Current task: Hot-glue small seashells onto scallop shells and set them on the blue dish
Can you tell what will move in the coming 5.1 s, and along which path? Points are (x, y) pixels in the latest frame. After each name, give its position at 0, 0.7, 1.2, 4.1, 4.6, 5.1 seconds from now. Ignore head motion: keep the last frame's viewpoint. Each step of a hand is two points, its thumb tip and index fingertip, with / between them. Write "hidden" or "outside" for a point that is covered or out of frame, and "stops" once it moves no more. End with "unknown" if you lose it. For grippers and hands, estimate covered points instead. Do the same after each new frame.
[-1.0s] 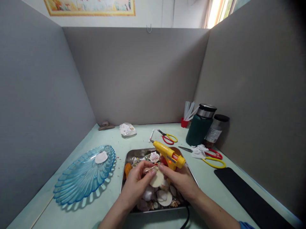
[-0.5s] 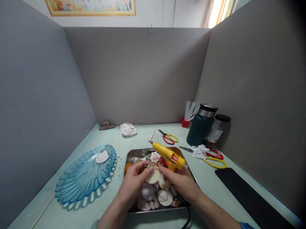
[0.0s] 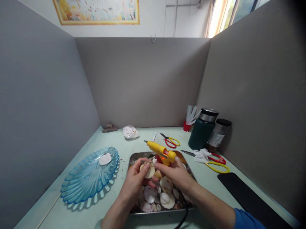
cream scallop shell decorated with small shells: (148, 169) (150, 172) (151, 172) (151, 173) (152, 174) (148, 172)
left hand: (151, 163)/(151, 163) (154, 163)/(154, 167) (153, 165)/(155, 170) (155, 166)/(155, 171) (157, 166)/(156, 170) (152, 163)/(150, 169)
right hand: (155, 164)/(155, 160) (156, 167)/(157, 168) (156, 168)/(157, 165) (158, 166)/(157, 164) (158, 166)/(158, 163) (158, 164)/(158, 160)

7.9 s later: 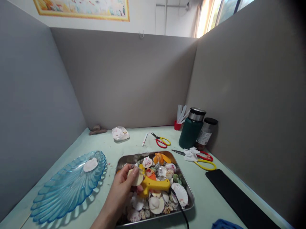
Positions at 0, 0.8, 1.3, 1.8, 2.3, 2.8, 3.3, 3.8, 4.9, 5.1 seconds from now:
cream scallop shell decorated with small shells: (136, 176) (135, 176) (135, 173) (135, 171) (132, 175) (134, 171) (132, 169) (130, 173) (133, 170) (133, 170)

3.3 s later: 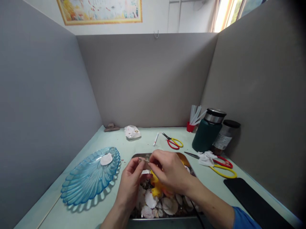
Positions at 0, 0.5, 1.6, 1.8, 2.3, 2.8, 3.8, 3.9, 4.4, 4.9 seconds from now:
cream scallop shell decorated with small shells: (146, 167) (145, 171) (147, 168) (147, 168) (148, 168) (149, 169) (150, 171) (149, 171) (149, 170) (147, 174)
left hand: (145, 161)/(146, 160) (147, 165)/(152, 159) (146, 164)/(147, 167) (145, 162)/(146, 163) (147, 164)/(150, 166) (148, 164)/(149, 166) (149, 167)/(151, 166) (150, 168)/(151, 166) (149, 166)/(150, 165) (148, 167)/(151, 160)
right hand: (151, 164)/(153, 166) (148, 170)/(144, 170) (149, 169)/(152, 171) (148, 166)/(153, 170) (150, 163)/(154, 171) (154, 165)/(159, 172) (153, 168)/(158, 173) (153, 169)/(158, 173) (152, 168)/(156, 172) (152, 168)/(147, 166)

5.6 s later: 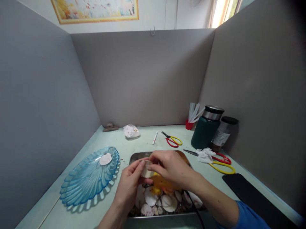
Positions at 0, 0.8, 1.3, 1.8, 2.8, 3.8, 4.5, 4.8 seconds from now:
left hand: (146, 162)/(151, 159) (146, 162)/(149, 160) (144, 161)/(148, 160) (144, 161)/(147, 162) (145, 162)/(146, 164) (148, 164)/(149, 165) (147, 163)/(147, 162) (146, 162)/(147, 162)

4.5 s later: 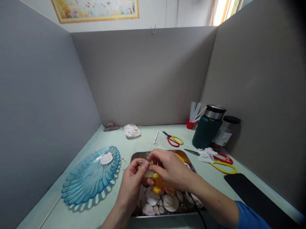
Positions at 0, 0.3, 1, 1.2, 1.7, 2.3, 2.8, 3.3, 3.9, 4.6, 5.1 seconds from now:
yellow hot glue gun: (161, 183) (161, 183) (161, 183) (161, 183) (161, 183) (161, 183) (161, 183) (161, 183) (160, 180) (167, 143) (163, 143)
cream scallop shell decorated with small shells: (148, 170) (148, 169) (146, 174) (146, 174) (145, 168) (146, 166) (147, 166) (146, 169) (140, 164) stops
left hand: (148, 162)/(148, 162) (147, 162)/(148, 162) (148, 164)/(146, 169) (147, 163)/(147, 167) (147, 163)/(148, 164) (146, 161)/(149, 157) (147, 163)/(150, 160) (146, 162)/(149, 163) (142, 159)/(142, 157) stops
right hand: (153, 165)/(151, 165) (152, 162)/(153, 165) (151, 169)/(150, 169) (152, 166)/(151, 167) (149, 163)/(152, 164) (155, 161)/(156, 164) (155, 163)/(156, 165) (153, 166)/(155, 168) (166, 193)/(165, 176) (170, 148)/(167, 149) (162, 152)/(163, 153)

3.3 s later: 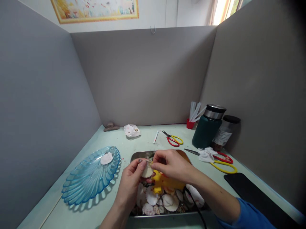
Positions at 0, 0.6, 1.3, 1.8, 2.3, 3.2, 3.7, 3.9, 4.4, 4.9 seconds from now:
yellow hot glue gun: (162, 182) (161, 180) (167, 142) (163, 143) (163, 145) stops
cream scallop shell decorated with small shells: (146, 169) (140, 163) (139, 163) (139, 164) (139, 164) (141, 166) (141, 166) (141, 166) (142, 167) (141, 165)
left hand: (146, 162)/(149, 162) (143, 158)/(142, 156) (143, 159)/(141, 156) (143, 159)/(140, 157) (143, 158)/(140, 156) (146, 161)/(141, 159) stops
right hand: (153, 165)/(156, 168) (166, 193)/(165, 175) (170, 148)/(167, 148) (162, 152)/(163, 153) (163, 155)/(162, 155) (164, 156)/(167, 157) stops

